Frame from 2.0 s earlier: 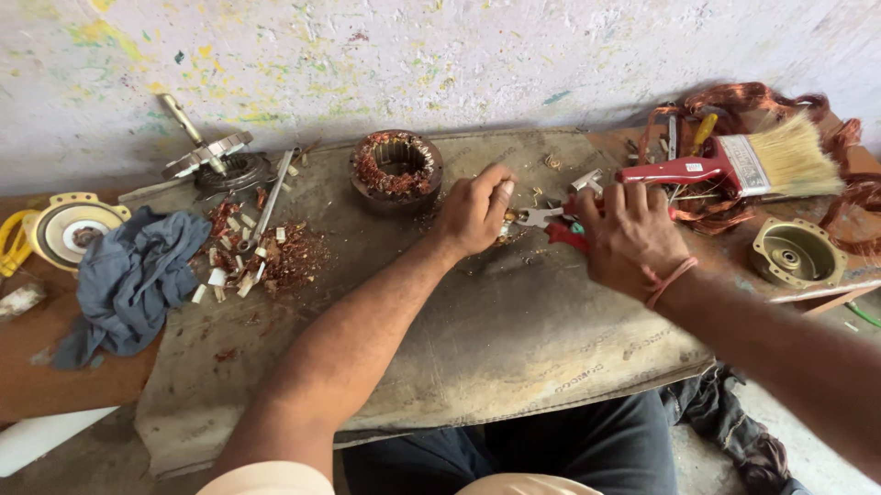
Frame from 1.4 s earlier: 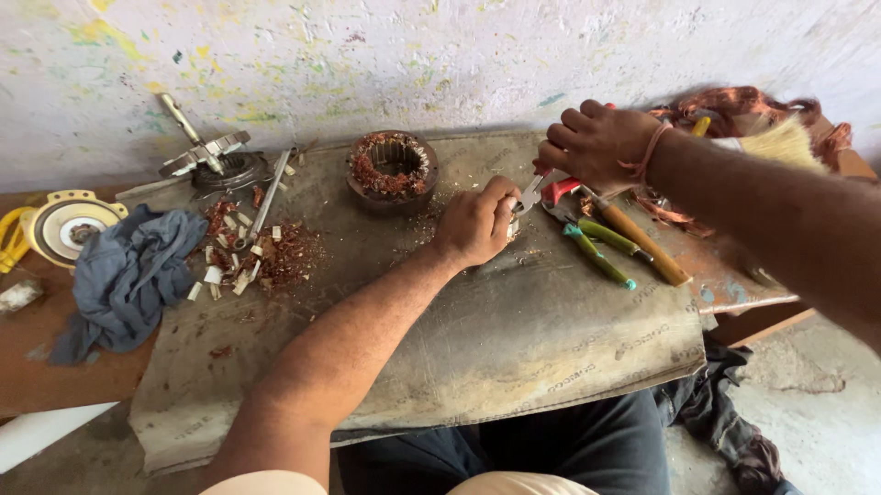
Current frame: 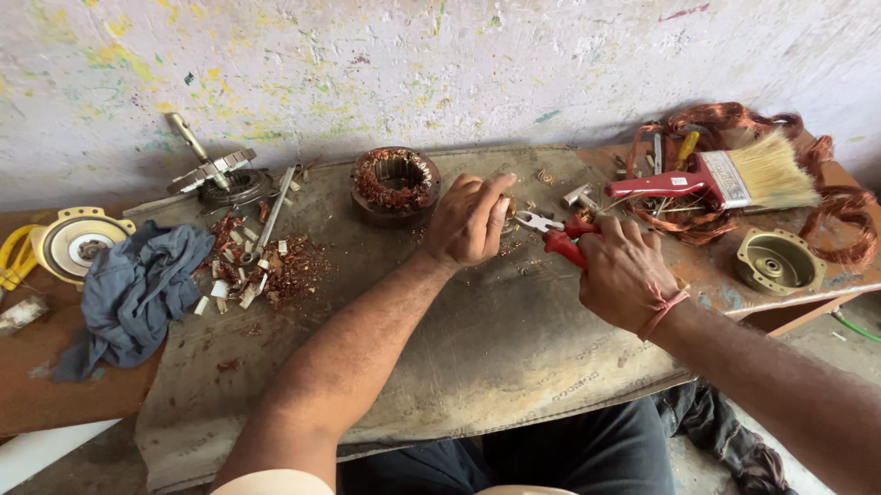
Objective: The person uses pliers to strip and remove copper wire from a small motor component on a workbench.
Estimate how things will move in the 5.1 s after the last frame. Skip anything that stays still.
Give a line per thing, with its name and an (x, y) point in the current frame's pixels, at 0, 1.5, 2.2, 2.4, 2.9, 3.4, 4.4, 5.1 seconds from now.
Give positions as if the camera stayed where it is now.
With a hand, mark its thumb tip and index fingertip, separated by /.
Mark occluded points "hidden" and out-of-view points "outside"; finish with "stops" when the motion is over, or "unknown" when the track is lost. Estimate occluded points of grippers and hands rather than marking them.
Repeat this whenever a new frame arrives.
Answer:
red-handled cutting pliers: (567, 238) (565, 250) (558, 251) (562, 247) (559, 249) (556, 256) (561, 249) (556, 255)
small motor stator with copper windings: (505, 220) (508, 237) (500, 235) (502, 235) stops
left hand: (505, 200)/(512, 177) (514, 202)/(514, 212) (506, 196)/(505, 201) (508, 198)/(507, 201) (512, 201)/(511, 205) (517, 208)/(514, 213) (511, 200)/(510, 205) (516, 202)/(514, 206)
right hand: (585, 263)/(579, 238) (592, 267)/(583, 241) (588, 275)/(574, 260) (583, 269)/(571, 250) (593, 280)/(568, 250) (559, 288)/(569, 257) (574, 269)/(578, 242) (572, 289)/(566, 255)

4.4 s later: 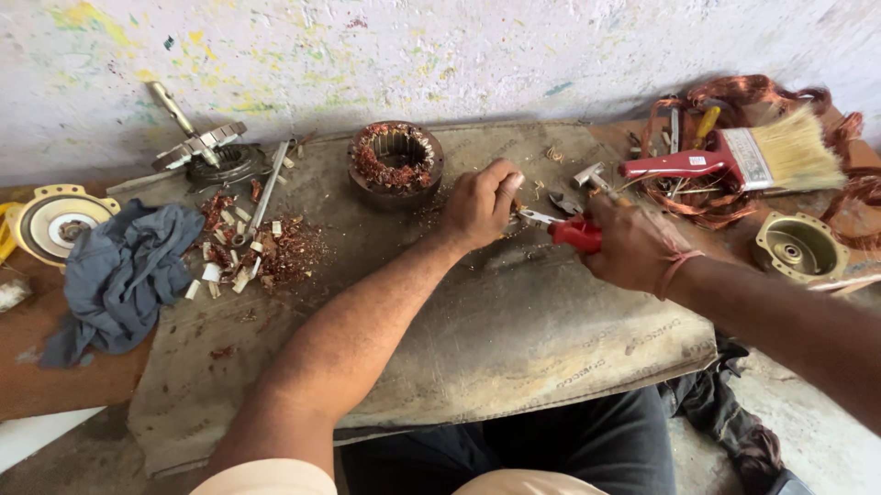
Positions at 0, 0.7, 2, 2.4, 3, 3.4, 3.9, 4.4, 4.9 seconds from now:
right hand: (582, 250)/(587, 222) (580, 272)/(574, 235) (587, 244)/(569, 190) (589, 265)/(574, 236) (586, 271)/(574, 245) (571, 264)/(583, 224) (594, 251)/(583, 221) (578, 244)/(583, 231) (558, 273)/(565, 243)

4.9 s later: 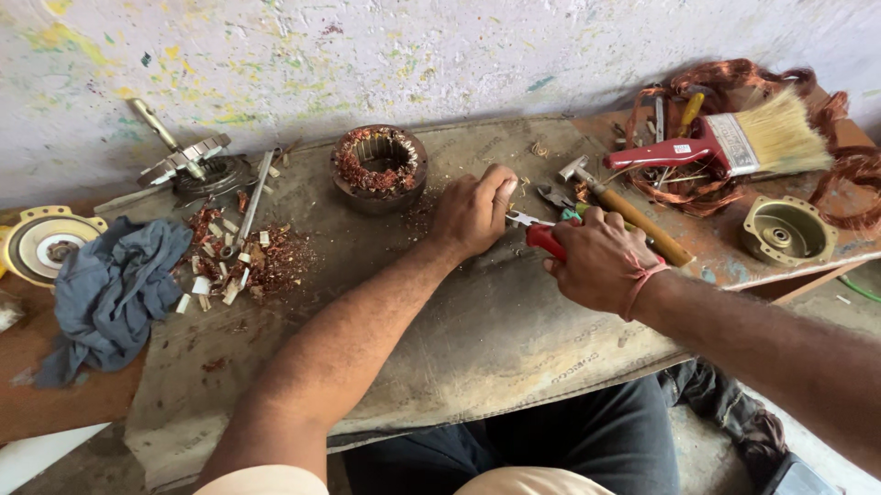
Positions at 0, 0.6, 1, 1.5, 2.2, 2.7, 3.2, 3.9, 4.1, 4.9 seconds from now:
red-handled cutting pliers: (546, 237) (551, 229) (549, 228) (543, 235) (553, 233) (567, 191) (554, 194) (563, 170) (571, 169) (588, 114)
small motor stator with copper windings: (502, 219) (502, 213) (495, 212) (503, 216) (499, 213) (491, 208) stops
left hand: (513, 181)/(511, 183) (505, 172)/(506, 177) (502, 168)/(502, 173) (510, 179)/(510, 180) (502, 169)/(505, 171) (496, 161)/(496, 161) (497, 168)/(500, 169) (503, 169)/(503, 166) (498, 169)/(499, 170) (503, 177)/(496, 183)
right hand: (548, 269)/(553, 239) (573, 247)/(576, 224) (565, 251)/(575, 219) (556, 268)/(558, 241) (545, 259)/(565, 264) (585, 212)/(578, 175) (580, 211)/(567, 176) (567, 199)/(581, 195) (586, 188)/(602, 189) (579, 129)/(571, 143)

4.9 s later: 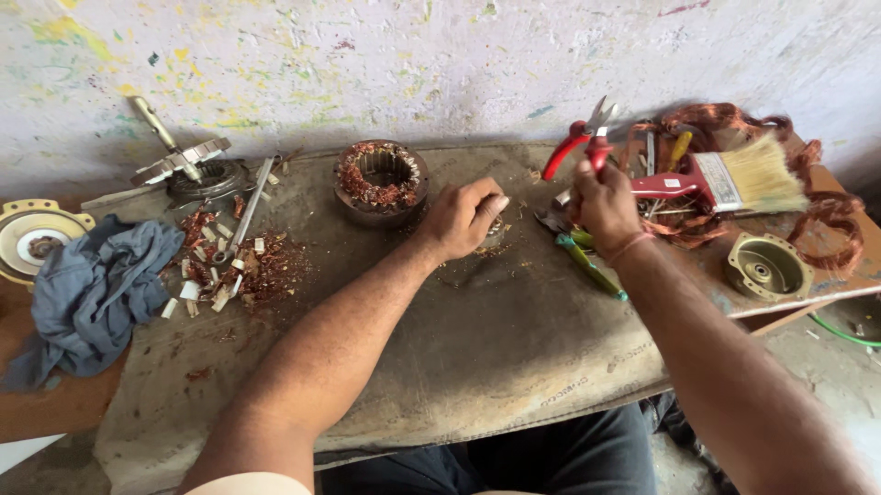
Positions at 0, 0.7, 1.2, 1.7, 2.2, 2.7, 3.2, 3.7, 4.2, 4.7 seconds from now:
red-handled cutting pliers: (589, 144) (605, 118) (591, 143) (607, 193) (599, 197) (617, 193) (617, 191) (615, 189) (606, 190) (602, 189)
small motor stator with copper windings: (491, 224) (490, 228) (486, 230) (489, 231) (498, 232) (502, 236) (496, 222) (500, 229) (500, 242) (499, 244)
left hand: (505, 199)/(498, 203) (503, 195)/(498, 202) (508, 212)/(499, 208) (503, 244)/(489, 199) (493, 267)/(514, 192) (498, 268)/(525, 200) (492, 240)/(515, 189) (500, 252)/(520, 186) (501, 276)/(523, 224) (495, 280)/(498, 242)
right hand: (580, 158)/(571, 170) (597, 149)/(580, 154) (580, 171)/(561, 183) (585, 224)/(601, 196) (582, 221)/(598, 213) (603, 217)/(610, 203) (595, 228)/(608, 199) (596, 224)/(601, 201) (590, 222)/(598, 205) (587, 223)/(598, 211)

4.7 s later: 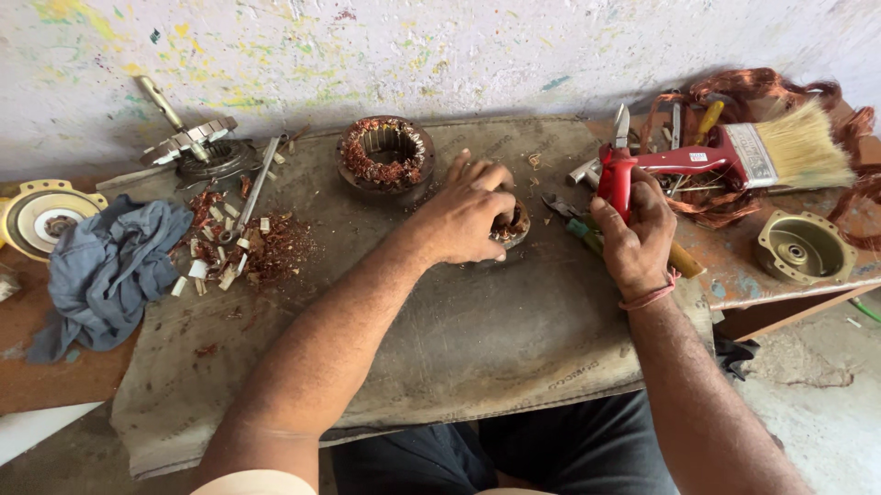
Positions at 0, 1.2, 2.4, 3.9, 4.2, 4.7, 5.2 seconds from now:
red-handled cutting pliers: (617, 168) (619, 165) (578, 217) (587, 204) (593, 202) (602, 205) (588, 235)
small motor stator with copper windings: (507, 226) (509, 223) (507, 207) (509, 204) (510, 200) (514, 210) (514, 216)
left hand: (501, 263)/(505, 223) (509, 256)/(497, 227) (510, 236)/(495, 207) (516, 229)/(498, 206) (518, 230)/(502, 206) (525, 249)/(514, 213) (521, 250)/(509, 221)
right hand: (599, 204)/(611, 191) (609, 207)/(612, 177) (609, 255)/(598, 219) (593, 239)/(608, 219) (597, 232)/(600, 221) (632, 235)/(610, 213) (607, 269)/(594, 223)

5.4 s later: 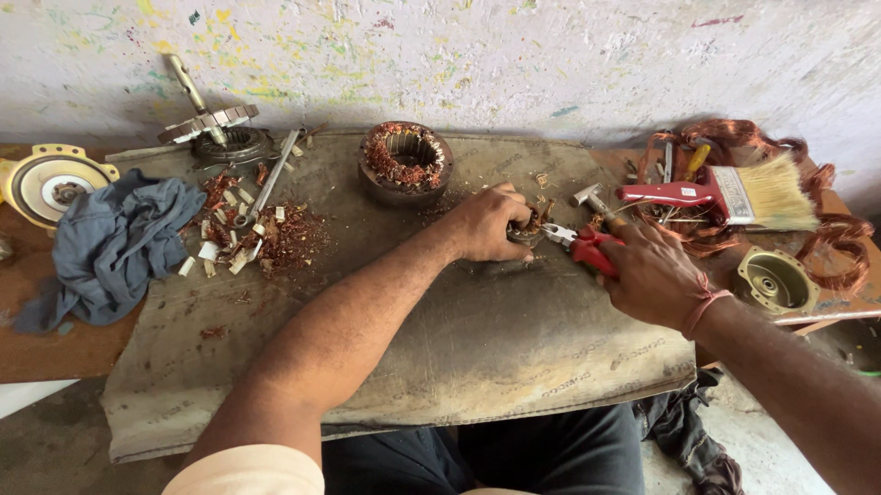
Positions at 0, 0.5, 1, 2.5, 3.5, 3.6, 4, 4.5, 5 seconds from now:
right hand: (605, 279)/(598, 242) (598, 274)/(596, 248) (612, 268)/(609, 238) (598, 276)/(615, 252) (600, 285)/(586, 256) (591, 290)/(589, 261) (581, 287)/(585, 253) (593, 286)/(591, 253) (588, 286)/(584, 249)

